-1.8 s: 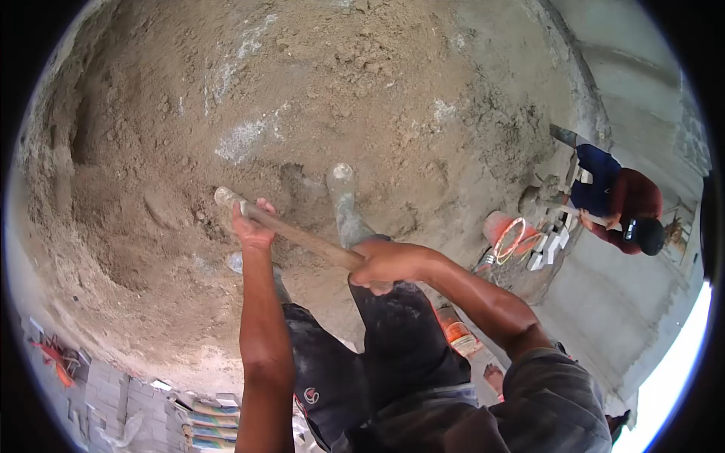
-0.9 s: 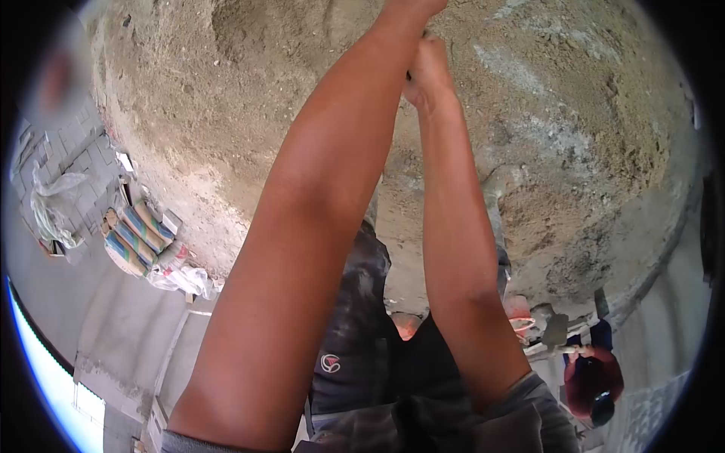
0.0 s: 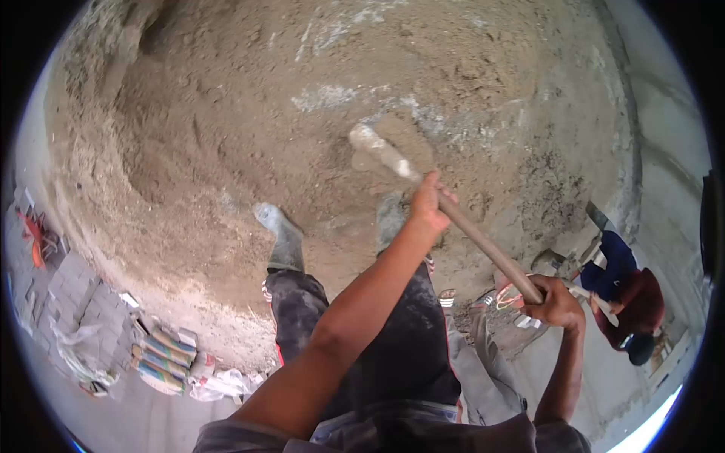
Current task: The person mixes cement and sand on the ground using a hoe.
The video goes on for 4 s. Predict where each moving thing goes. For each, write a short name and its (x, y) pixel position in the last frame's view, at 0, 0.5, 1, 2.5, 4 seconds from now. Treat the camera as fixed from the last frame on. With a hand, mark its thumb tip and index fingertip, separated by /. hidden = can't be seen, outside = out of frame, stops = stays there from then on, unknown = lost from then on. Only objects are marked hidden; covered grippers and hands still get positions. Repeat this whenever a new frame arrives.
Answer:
wooden-handled hoe: (421, 183) (240, 135) (248, 213) (251, 237) (243, 228)
left hand: (431, 168)/(431, 181) (233, 115)/(218, 115) (267, 209)/(261, 210) (275, 312)/(252, 312) (271, 307)/(257, 313)
right hand: (522, 309)/(519, 290) (287, 223)/(290, 214) (284, 264)/(287, 265) (249, 254)/(253, 246) (241, 246)/(244, 237)

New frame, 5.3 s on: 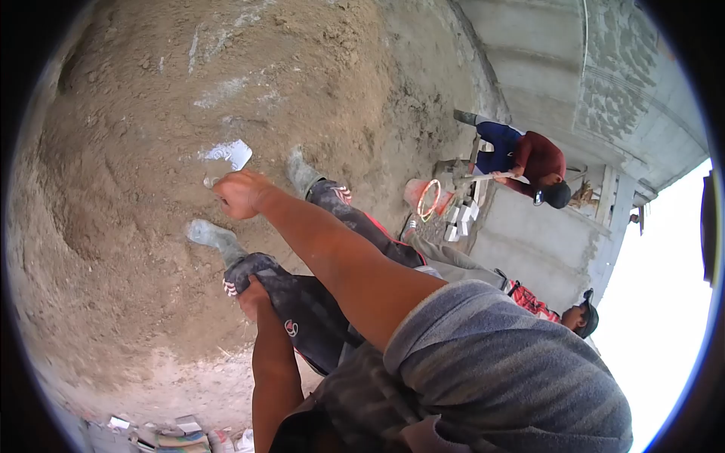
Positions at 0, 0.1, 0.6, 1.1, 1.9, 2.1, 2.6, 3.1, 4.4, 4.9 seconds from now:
wooden-handled hoe: (223, 178) (223, 177) (208, 189) (201, 196) (210, 187) (216, 183) (220, 178) (211, 183) (219, 179) (219, 179)

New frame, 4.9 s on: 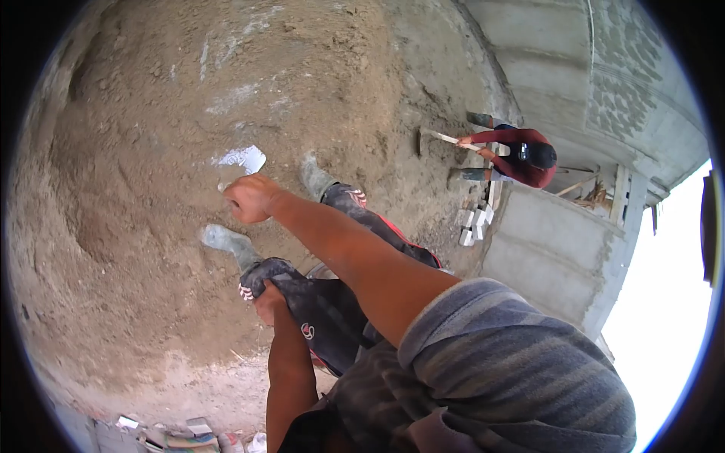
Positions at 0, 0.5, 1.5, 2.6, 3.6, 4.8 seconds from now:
wooden-handled hoe: (232, 183) (230, 186) (228, 188) (217, 202) (218, 213) (222, 215)

